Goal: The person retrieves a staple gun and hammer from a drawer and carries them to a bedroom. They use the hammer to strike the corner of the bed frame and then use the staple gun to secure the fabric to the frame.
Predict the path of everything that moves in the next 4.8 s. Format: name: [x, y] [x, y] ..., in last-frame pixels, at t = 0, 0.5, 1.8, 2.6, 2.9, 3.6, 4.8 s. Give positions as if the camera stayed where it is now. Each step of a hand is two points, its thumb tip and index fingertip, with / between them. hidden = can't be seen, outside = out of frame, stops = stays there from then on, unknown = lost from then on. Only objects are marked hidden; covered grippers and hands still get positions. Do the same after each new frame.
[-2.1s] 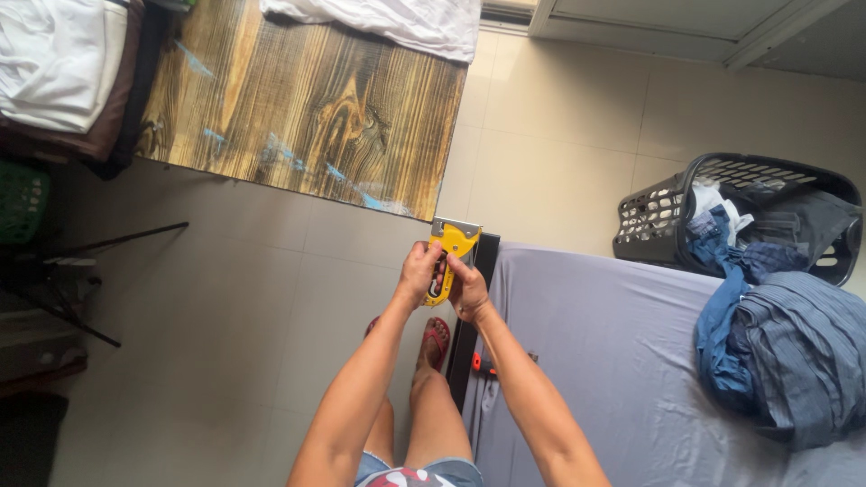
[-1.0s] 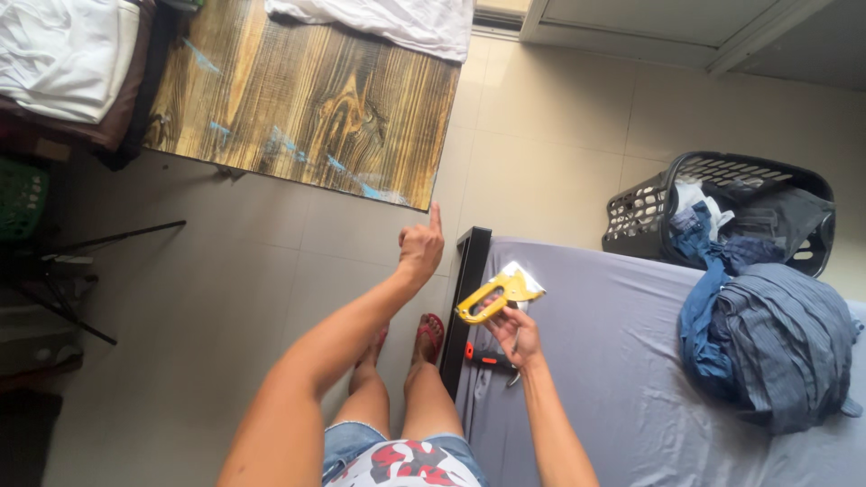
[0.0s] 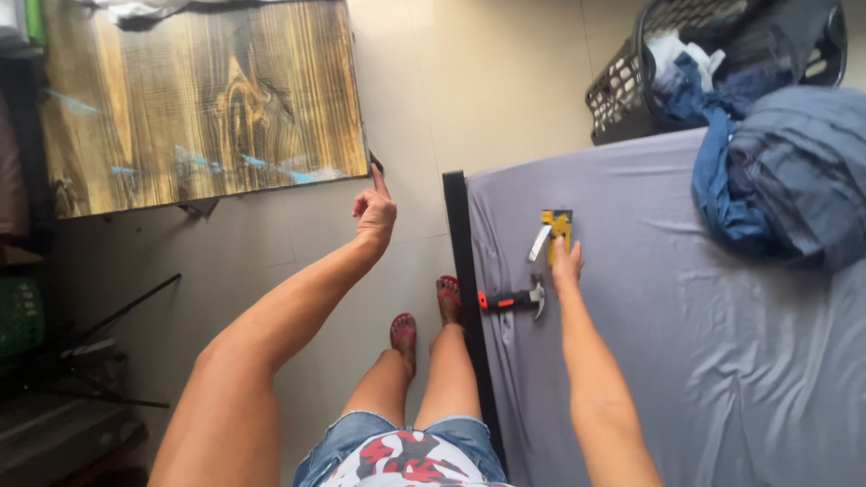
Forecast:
claw hammer with black and red handle: [514, 299] [512, 301] [418, 195] [427, 189] [411, 194] [426, 216] [411, 200]
left hand: [355, 204]/[366, 173] [360, 195]/[363, 177] [336, 181]/[343, 152] [337, 180]/[343, 151] [339, 181]/[343, 152] [353, 174]/[372, 156] [376, 186]/[360, 152]
right hand: [554, 231]/[576, 236] [506, 292]/[505, 299] [413, 206]/[422, 198] [411, 200]/[420, 193] [402, 205]/[410, 201] [416, 225]/[426, 220] [402, 207]/[412, 203]

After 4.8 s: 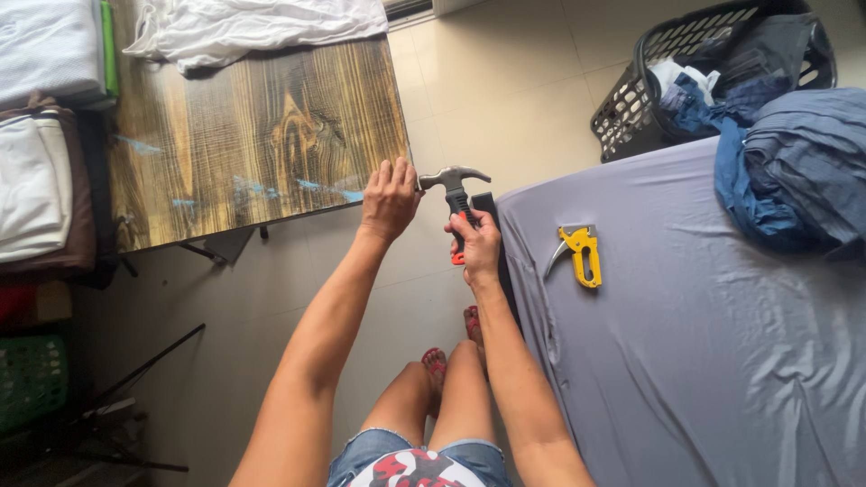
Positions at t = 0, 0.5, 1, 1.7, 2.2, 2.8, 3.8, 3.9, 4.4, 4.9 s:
yellow staple gun: [583, 254] [583, 254] [583, 254] [583, 254] [583, 254] [584, 252] [579, 252] [572, 254] [502, 260] [434, 229]
claw hammer with black and red handle: [459, 210] [464, 198] [467, 216] [550, 284] [575, 319] [558, 329] stops
left hand: [424, 200]/[409, 168] [415, 196]/[406, 165] [414, 188]/[421, 171] [424, 198]/[424, 200] [561, 314]/[554, 310] [542, 296]/[538, 286] [415, 190]/[416, 199] [413, 191]/[413, 200] [414, 189]/[402, 204] [383, 199]/[396, 191]
right hand: [454, 215]/[461, 212] [458, 207]/[464, 203] [465, 221]/[468, 221] [547, 285]/[550, 287] [577, 316]/[573, 320] [571, 271]/[592, 269] [555, 262]/[585, 261] [564, 259]/[564, 267] [492, 273]/[495, 263] [420, 254]/[429, 239]

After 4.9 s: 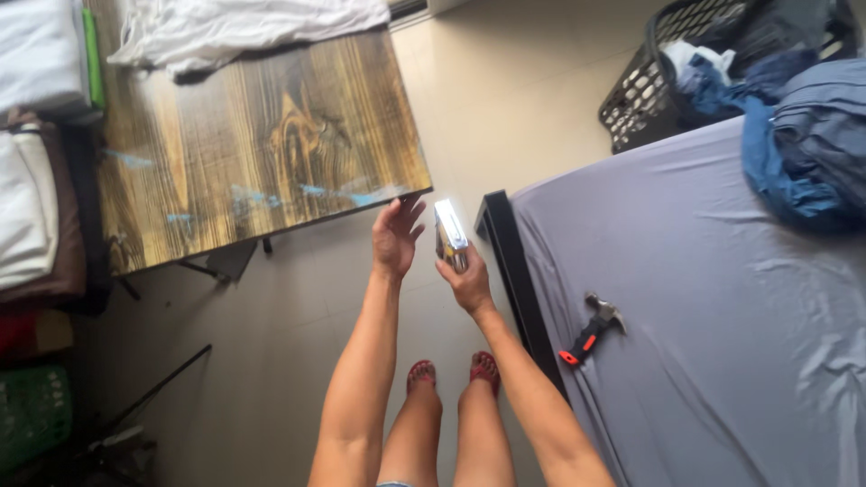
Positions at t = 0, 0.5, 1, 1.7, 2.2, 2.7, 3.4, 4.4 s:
yellow staple gun: [452, 234] [430, 228] [430, 226] [432, 226] [429, 224] [430, 223] [428, 225] [467, 283]
left hand: [395, 205]/[409, 196] [400, 210]/[435, 214] [419, 206]/[434, 211] [423, 207]/[436, 214] [421, 206]/[433, 216] [417, 205]/[427, 211] [415, 207]/[425, 206] [439, 190]/[435, 210]
right hand: [438, 262]/[446, 245] [417, 249]/[425, 232] [427, 244]/[431, 227] [428, 246]/[432, 226] [427, 243]/[429, 224] [421, 228]/[423, 215] [424, 239]/[426, 219] [459, 313]/[460, 292]

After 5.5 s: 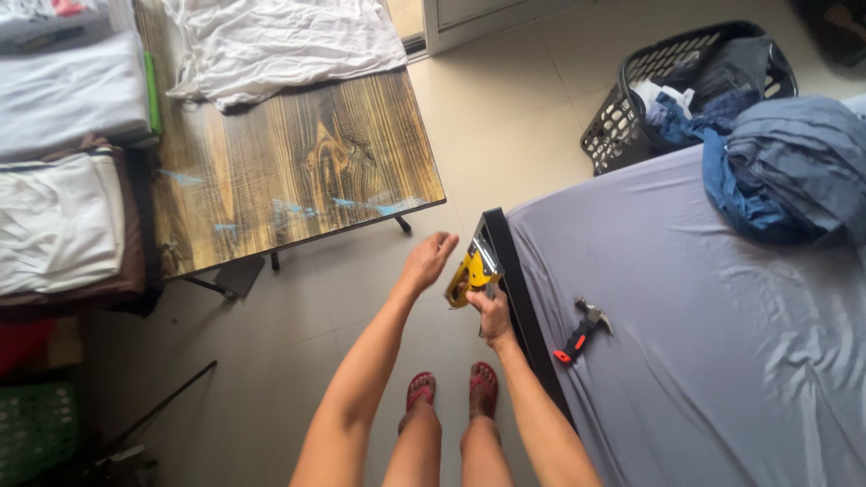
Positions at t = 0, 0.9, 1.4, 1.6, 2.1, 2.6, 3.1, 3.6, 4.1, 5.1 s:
yellow staple gun: [472, 273] [425, 241] [408, 234] [409, 233] [405, 232] [410, 233] [410, 232] [410, 232] [411, 231] [398, 295]
left hand: [451, 236]/[445, 242] [421, 303]/[403, 227] [419, 273]/[400, 232] [421, 268]/[403, 230] [407, 263]/[402, 231] [414, 267]/[408, 232] [412, 260]/[408, 229] [407, 241]/[406, 235] [420, 260]/[414, 230] [406, 323]/[399, 296]
right hand: [471, 294]/[466, 282] [423, 258]/[411, 239] [418, 252]/[399, 244] [422, 247]/[404, 241] [497, 223]/[473, 203] [484, 218]/[459, 189] [484, 214]/[454, 194] [484, 213]/[454, 193] [486, 211]/[455, 192] [445, 203]/[452, 203]

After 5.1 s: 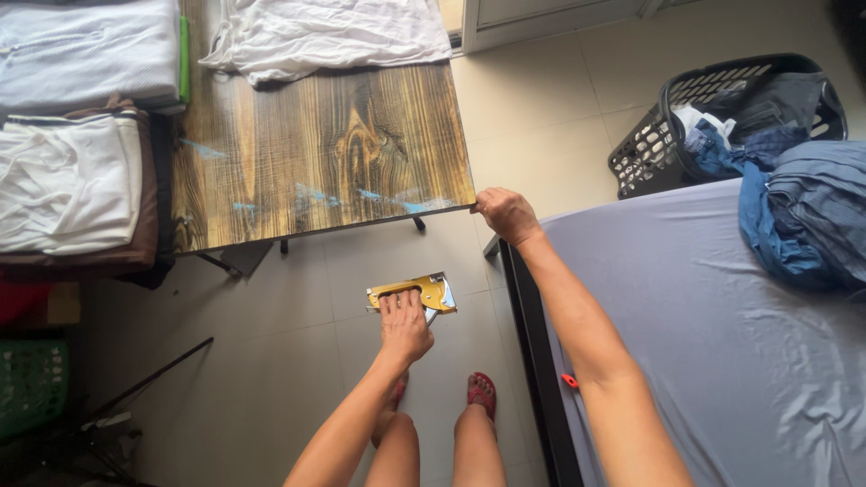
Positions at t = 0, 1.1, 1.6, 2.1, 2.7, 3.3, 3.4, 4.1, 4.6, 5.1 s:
yellow staple gun: [413, 295] [438, 282] [527, 337] [556, 388] outside outside outside outside outside outside
claw hammer with black and red handle: [572, 380] [572, 380] [609, 369] [627, 392] outside outside outside outside outside hidden
left hand: [418, 324]/[414, 296] [437, 317]/[437, 285] [532, 363]/[523, 329] [561, 416]/[552, 378] outside outside outside outside outside [611, 389]/[598, 375]
right hand: [474, 205]/[482, 206] [502, 219]/[500, 220] [575, 373]/[608, 391] [571, 376]/[576, 379] outside outside outside outside outside [612, 391]/[607, 386]

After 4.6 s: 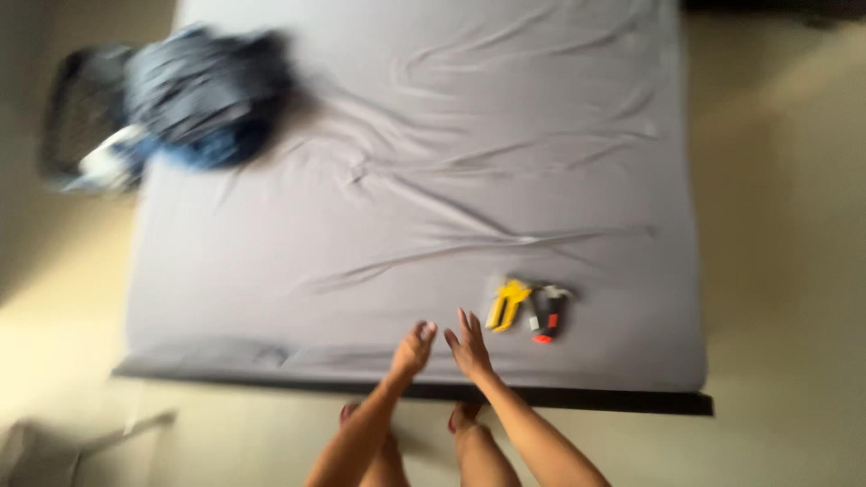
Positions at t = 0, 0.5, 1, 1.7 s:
left hand: [435, 324]/[425, 322] [170, 414]/[179, 405] outside outside
right hand: [441, 332]/[463, 306] [181, 407]/[185, 404] outside outside

